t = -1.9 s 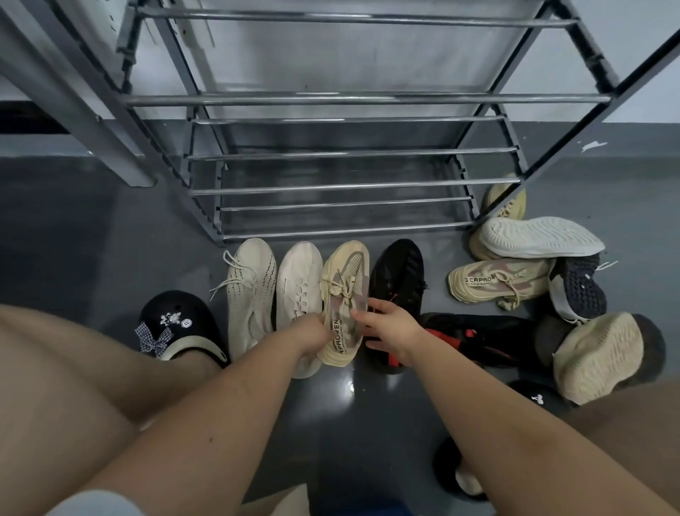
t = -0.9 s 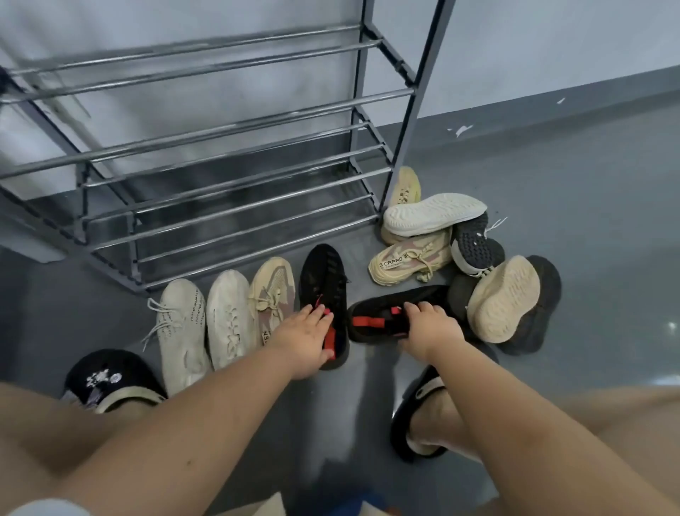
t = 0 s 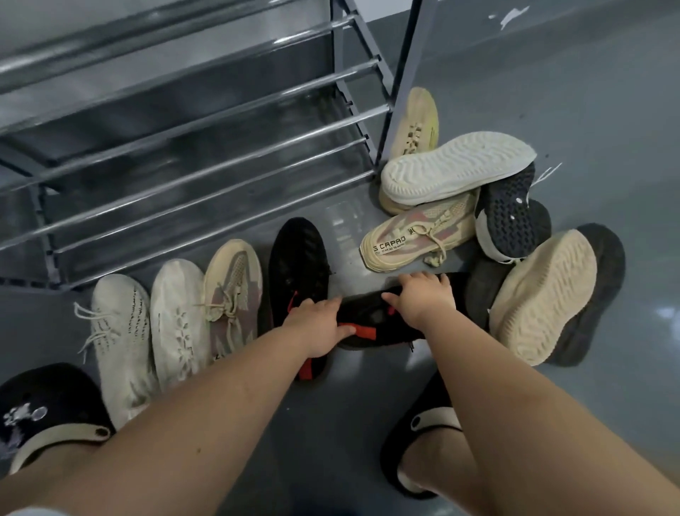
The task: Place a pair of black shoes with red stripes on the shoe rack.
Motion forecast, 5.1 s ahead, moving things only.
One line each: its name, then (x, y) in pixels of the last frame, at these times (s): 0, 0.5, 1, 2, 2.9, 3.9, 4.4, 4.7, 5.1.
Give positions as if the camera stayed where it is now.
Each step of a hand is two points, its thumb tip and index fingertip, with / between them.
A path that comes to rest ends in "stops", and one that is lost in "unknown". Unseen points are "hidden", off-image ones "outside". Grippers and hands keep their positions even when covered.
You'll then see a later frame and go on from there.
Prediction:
black shoe with red stripe: (300, 282) (300, 282) (300, 282) (300, 282) (299, 301) (295, 299) (279, 305) (304, 296) (310, 277)
black shoe with red stripe: (391, 314) (390, 317) (349, 327) (240, 307) (350, 302) (354, 298) (358, 314) (403, 319) (469, 332)
left hand: (356, 323)/(341, 291) (356, 307)/(341, 296) (293, 310)/(289, 298) (164, 379)/(192, 378) (302, 367)/(295, 360) (284, 352)/(289, 341) (252, 386)/(265, 368) (265, 397)/(282, 372) (251, 438)/(282, 394)
right hand: (383, 289)/(398, 276) (384, 285)/(394, 283) (340, 294)/(361, 303) (197, 370)/(218, 349) (337, 348)/(350, 330) (355, 334)/(364, 328) (356, 365)/(364, 350) (398, 381)/(405, 358) (479, 423)/(480, 421)

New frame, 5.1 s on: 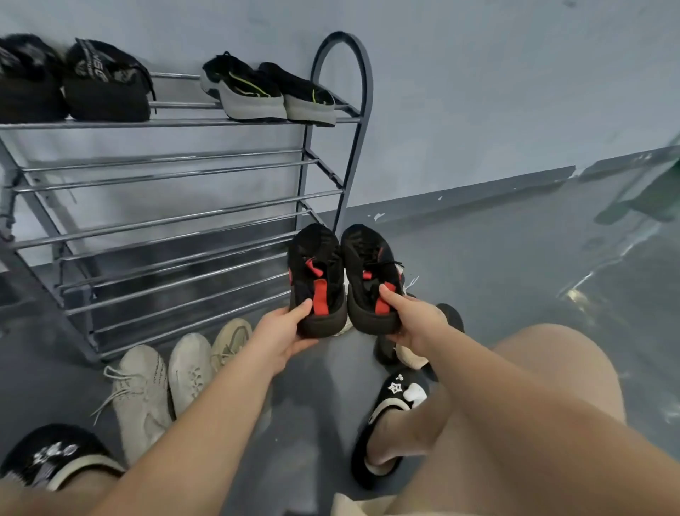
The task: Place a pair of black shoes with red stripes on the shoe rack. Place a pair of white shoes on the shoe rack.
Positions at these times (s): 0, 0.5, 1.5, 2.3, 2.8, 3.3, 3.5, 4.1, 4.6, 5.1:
black shoe with red stripe: (317, 280) (276, 235) (91, 198) (79, 195) stops
black shoe with red stripe: (372, 279) (338, 230) (163, 186) (150, 187) stops
left hand: (313, 301)/(316, 304) (274, 263)/(280, 266) (68, 218)/(69, 222) (52, 204)/(24, 217) (183, 293)/(148, 276) (307, 326)/(289, 300) (325, 318)/(311, 292) (339, 282)/(323, 278) (338, 279)/(329, 285) (340, 281)/(335, 293)
right hand: (377, 290)/(378, 295) (345, 242)/(348, 251) (166, 187)/(178, 192) (154, 196)/(171, 193) (227, 288)/(242, 252) (343, 316)/(352, 284) (357, 309)/(366, 284) (353, 271)/(356, 261) (348, 283)/(349, 262) (348, 285)/(353, 268)

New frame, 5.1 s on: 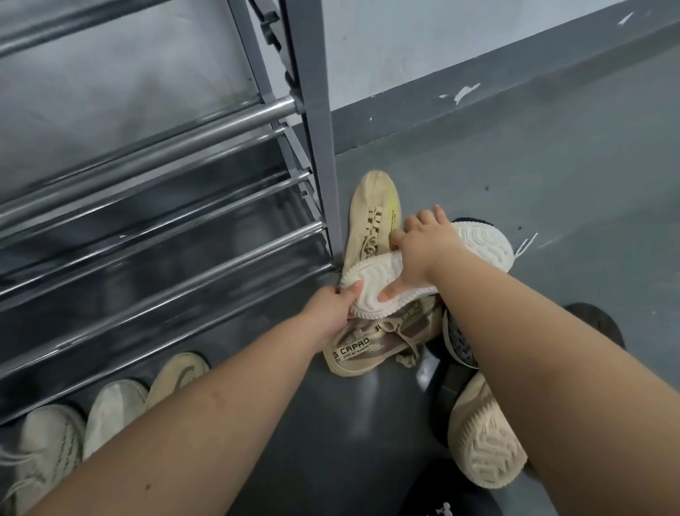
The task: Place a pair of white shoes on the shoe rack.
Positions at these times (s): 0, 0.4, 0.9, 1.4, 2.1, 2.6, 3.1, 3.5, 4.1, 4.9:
white sneaker with black lettering: (115, 413) (115, 413) (115, 413) (115, 413) (115, 413) (115, 413) (115, 413) (140, 469) (149, 461) (86, 482)
white sneaker with black lettering: (425, 270) (381, 333) outside outside outside outside outside (110, 507) (127, 489) outside
left hand: (362, 280)/(355, 292) (302, 312)/(309, 312) outside/(6, 457) outside outside outside outside/(74, 509) outside outside outside
right hand: (374, 298)/(392, 241) (313, 315)/(356, 275) (36, 494)/(134, 438) outside outside outside outside (158, 509)/(179, 492) (174, 496)/(193, 480) outside

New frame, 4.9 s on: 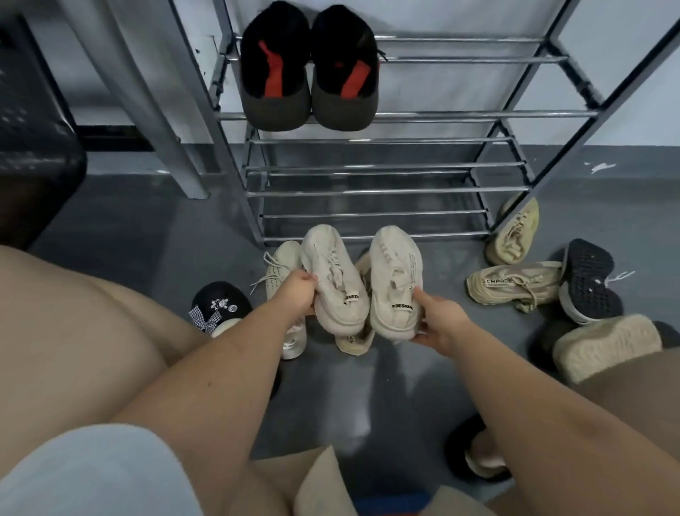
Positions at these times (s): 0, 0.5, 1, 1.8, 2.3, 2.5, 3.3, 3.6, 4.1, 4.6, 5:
white sneaker with black lettering: (335, 280) (378, 281) (367, 291) (376, 265) (405, 249) (430, 243) (503, 179) (490, 130) (460, 82) (450, 79) (454, 78)
white sneaker with black lettering: (395, 282) (411, 303) (406, 294) (430, 279) (468, 267) (501, 263) (602, 199) (590, 138) (541, 81) (519, 75) (519, 78)
left hand: (314, 277)/(320, 282) (355, 260)/(362, 265) (384, 280)/(382, 284) (365, 278)/(379, 273) (392, 264)/(408, 258) (417, 265)/(432, 252) (518, 220)/(512, 190) (507, 146)/(506, 133) (463, 78)/(479, 75) (458, 70)/(469, 71) (463, 69)/(472, 63)
right hand: (411, 289)/(405, 296) (424, 308)/(416, 310) (427, 307)/(415, 299) (451, 298)/(437, 298) (498, 286)/(486, 285) (533, 284)/(520, 284) (665, 220)/(640, 230) (654, 140)/(626, 151) (586, 80)/(577, 92) (565, 57)/(557, 72) (559, 63)/(546, 75)

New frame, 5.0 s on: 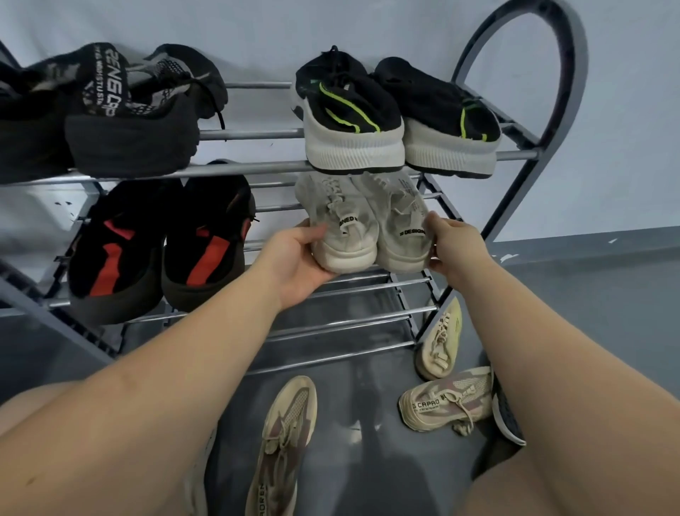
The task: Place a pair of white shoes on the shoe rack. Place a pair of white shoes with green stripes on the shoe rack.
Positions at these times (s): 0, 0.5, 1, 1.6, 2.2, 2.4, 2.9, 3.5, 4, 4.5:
white shoe with green stripes: (506, 415) (506, 415) (506, 415) (506, 415) (506, 415) (506, 415) (506, 415) (506, 415) (529, 387) (518, 389)
left hand: (330, 232)/(343, 218) (338, 224)/(334, 221) (357, 289)/(323, 226) (351, 280)/(305, 238) (350, 266)/(304, 222) (378, 302)/(355, 233) (425, 481)/(436, 411) (498, 416)/(490, 371) (487, 408)/(476, 385) (497, 413)/(489, 411)
right hand: (426, 214)/(417, 224) (424, 211)/(413, 226) (408, 309)/(430, 259) (405, 306)/(432, 257) (407, 275)/(440, 235) (415, 308)/(445, 256) (527, 460)/(538, 389) (603, 438)/(606, 383) (533, 425)/(546, 398) (517, 423)/(523, 413)

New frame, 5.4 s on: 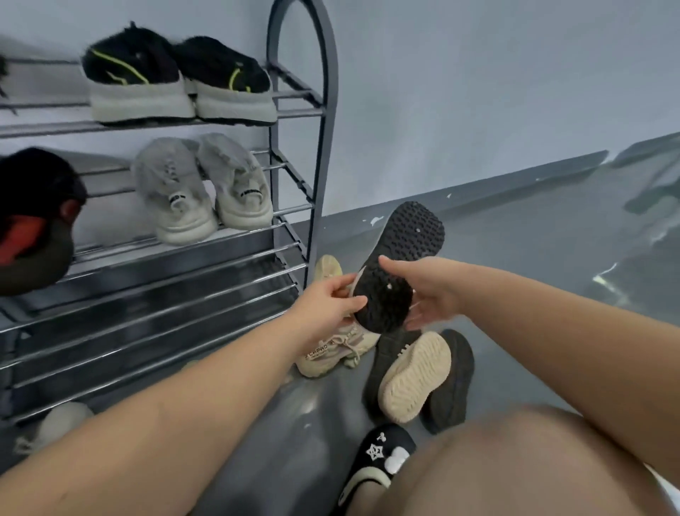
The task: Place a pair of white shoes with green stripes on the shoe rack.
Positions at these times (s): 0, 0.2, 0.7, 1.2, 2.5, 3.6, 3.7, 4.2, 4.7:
white shoe with green stripes: (58, 426) (58, 426) (58, 426) (58, 426) (58, 426) (94, 476) (94, 473) (94, 466) (117, 435)
white shoe with green stripes: (397, 266) (352, 273) (220, 376) (163, 402) (140, 425) (143, 432) (141, 432) (144, 426) (156, 422)
left hand: (364, 302)/(365, 274) (321, 319)/(319, 286) (193, 415)/(181, 362) (169, 434)/(167, 413) (128, 445)/(138, 454) (88, 506)/(89, 510) (91, 497)/(98, 501) (106, 488)/(102, 492) (77, 478)/(105, 454)
right hand: (376, 260)/(388, 287) (324, 261)/(343, 288) (197, 383)/(200, 396) (170, 411)/(155, 425) (137, 459)/(166, 427) (146, 467)/(175, 448) (142, 471)/(175, 448) (149, 468)/(178, 439) (173, 441)/(184, 425)

